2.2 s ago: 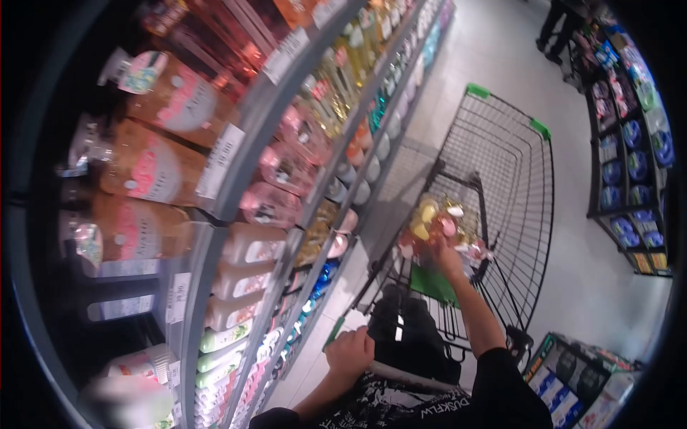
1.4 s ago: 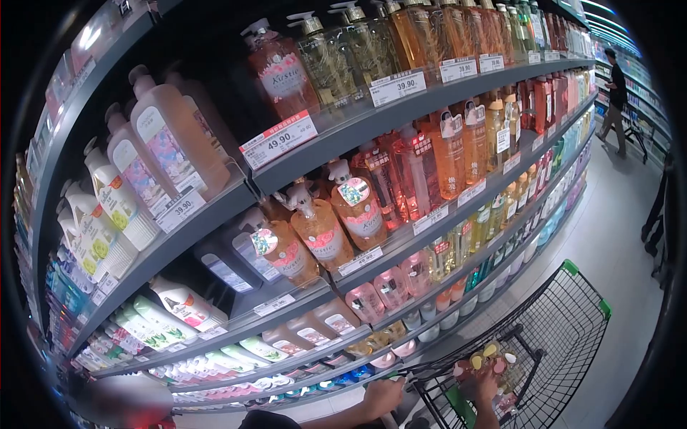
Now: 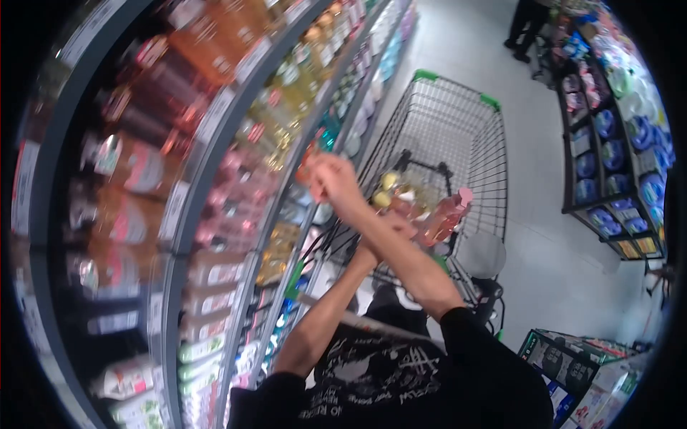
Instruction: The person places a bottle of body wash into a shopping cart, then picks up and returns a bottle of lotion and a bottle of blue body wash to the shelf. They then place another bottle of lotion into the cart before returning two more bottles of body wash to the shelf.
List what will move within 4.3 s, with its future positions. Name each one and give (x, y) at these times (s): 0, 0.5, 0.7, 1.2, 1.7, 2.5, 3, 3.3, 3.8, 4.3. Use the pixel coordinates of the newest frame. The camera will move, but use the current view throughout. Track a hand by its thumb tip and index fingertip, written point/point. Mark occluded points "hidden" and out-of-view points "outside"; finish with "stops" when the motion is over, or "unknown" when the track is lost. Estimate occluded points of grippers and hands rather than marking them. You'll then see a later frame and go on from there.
pink pump bottle with round floral tag: (442, 220) (451, 207) (452, 210) (450, 198) (407, 176) (339, 250) (339, 258) (338, 255) stops
pink pump bottle with round floral tag: hidden (397, 212) (397, 212) (397, 212) (397, 212) (397, 212) (397, 212) (397, 212) (394, 210) (410, 199)
left hand: (408, 234)/(405, 233) (392, 244)/(387, 241) (393, 244)/(387, 240) (393, 243)/(387, 239) (382, 226)/(377, 213) (341, 267)/(330, 242) (342, 272)/(330, 255) (340, 263)/(332, 246) (338, 259)/(331, 239) (338, 261)/(336, 239)
right hand: (318, 173)/(316, 182) (445, 207)/(465, 205) (445, 218)/(465, 207) (442, 210)/(461, 199) (420, 184)/(409, 171) (416, 213)/(411, 203) (407, 211)/(400, 197) (403, 208)/(396, 195) (403, 223)/(401, 192) (433, 197)/(432, 166)

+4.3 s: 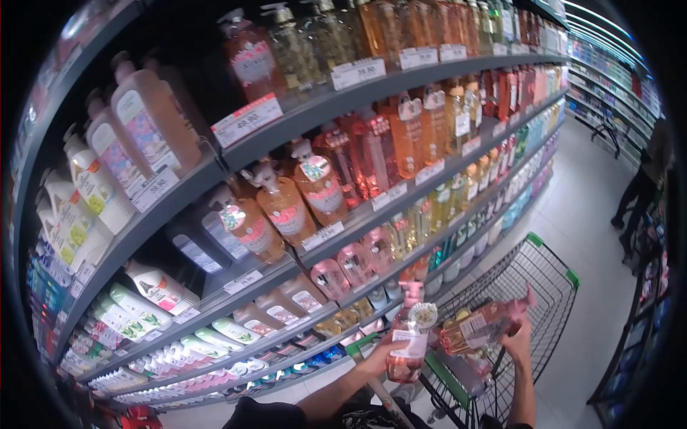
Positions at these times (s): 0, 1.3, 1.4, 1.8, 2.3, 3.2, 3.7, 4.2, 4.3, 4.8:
pink pump bottle with round floral tag: (408, 338) (423, 331) (426, 329) (441, 315) (473, 274) (507, 215) (506, 111) (490, 96) (490, 97) (485, 99)
pink pump bottle with round floral tag: (480, 327) (451, 358) (454, 354) (470, 335) (503, 294) (532, 222) (534, 107) (506, 92) (503, 94) (500, 97)
left hand: (407, 343)/(413, 330) (418, 335)/(424, 331) (422, 333)/(428, 330) (443, 318)/(446, 307) (478, 277)/(476, 268) (514, 216)/(506, 207) (526, 125)/(502, 108) (506, 105)/(484, 91) (503, 106)/(484, 91) (495, 104)/(477, 93)
right hand: (495, 332)/(505, 311) (458, 349)/(458, 342) (461, 346)/(461, 339) (474, 325)/(476, 318) (508, 285)/(507, 282) (534, 214)/(532, 214) (539, 115)/(530, 100) (509, 103)/(505, 82) (506, 102)/(501, 84) (501, 99)/(496, 85)

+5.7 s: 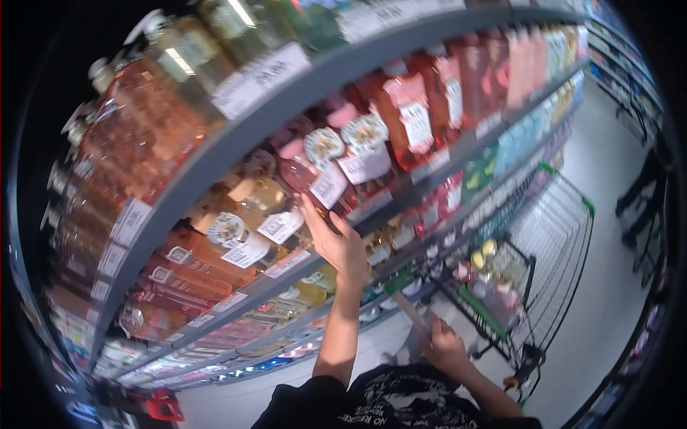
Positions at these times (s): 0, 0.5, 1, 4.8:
black wire shopping cart with green corners: (510, 268) (509, 283) (497, 303) (411, 372)
left hand: (336, 214)/(309, 196) (432, 325)/(420, 331) (403, 351)/(392, 354) outside
right hand: (418, 340)/(433, 316) (423, 349)/(433, 344) (405, 374)/(415, 363) outside

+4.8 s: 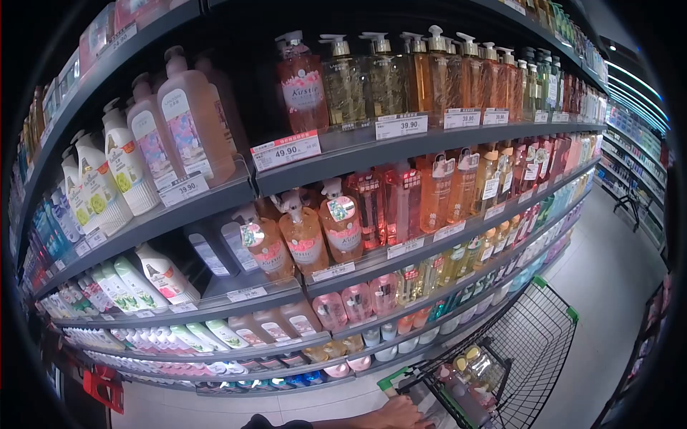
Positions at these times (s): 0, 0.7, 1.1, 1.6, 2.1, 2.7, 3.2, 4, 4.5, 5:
black wire shopping cart with green corners: (494, 365) (473, 377) (472, 371) (476, 373) (479, 368) stops
yellow-green bottle with white pump: (492, 374) (492, 374) (492, 374) (483, 377) (448, 370) (439, 354) (433, 354) (416, 380) (375, 257) (318, 61)
yellow-green bottle with white pump: (480, 364) (480, 364) (480, 364) (480, 364) (480, 364) (480, 364) (468, 370) (462, 352) (435, 231) (397, 60)
left hand: (428, 427)/(408, 419) outside/(377, 425) outside/(378, 425) (398, 423)/(391, 418) (452, 380)/(454, 356) (449, 360)/(440, 341) (443, 358)/(436, 340) (406, 383)/(426, 356) (380, 296)/(377, 225) (344, 35)/(292, 28)
right hand: outside (482, 389)/(483, 383) (462, 400)/(463, 393) (488, 382)/(493, 374) (468, 352)/(468, 345) (455, 384)/(454, 373) (462, 378)/(464, 365) (489, 331)/(470, 324) (431, 236)/(433, 180) (399, 35)/(413, 9)

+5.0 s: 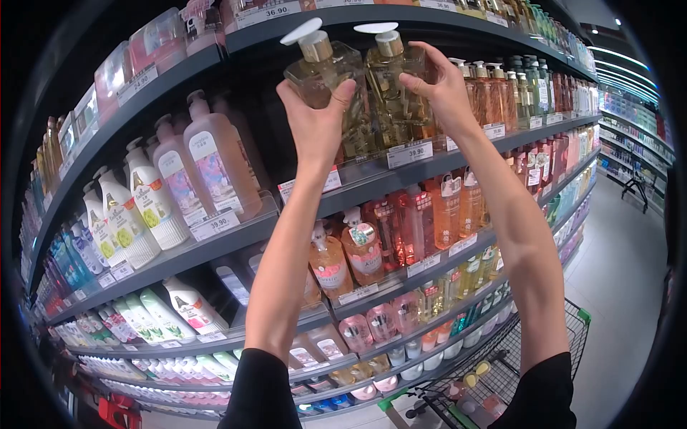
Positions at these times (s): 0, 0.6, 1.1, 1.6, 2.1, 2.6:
yellow-green bottle with white pump: (331, 102) (348, 124) (353, 127) (354, 125) (354, 125) hidden
yellow-green bottle with white pump: (399, 94) (395, 114) (393, 115) (398, 116) (398, 116) hidden
left hand: (356, 82)/(308, 76) (357, 106)/(325, 106) (359, 131)/(321, 116) (369, 139)/(331, 122) (463, 363)/(465, 357) (454, 415)/(453, 410)
right hand: (400, 75)/(409, 48) (403, 94)/(413, 83) (409, 101)/(412, 80) (422, 129)/(415, 102) (521, 251)/(523, 242) (525, 401)/(528, 400)

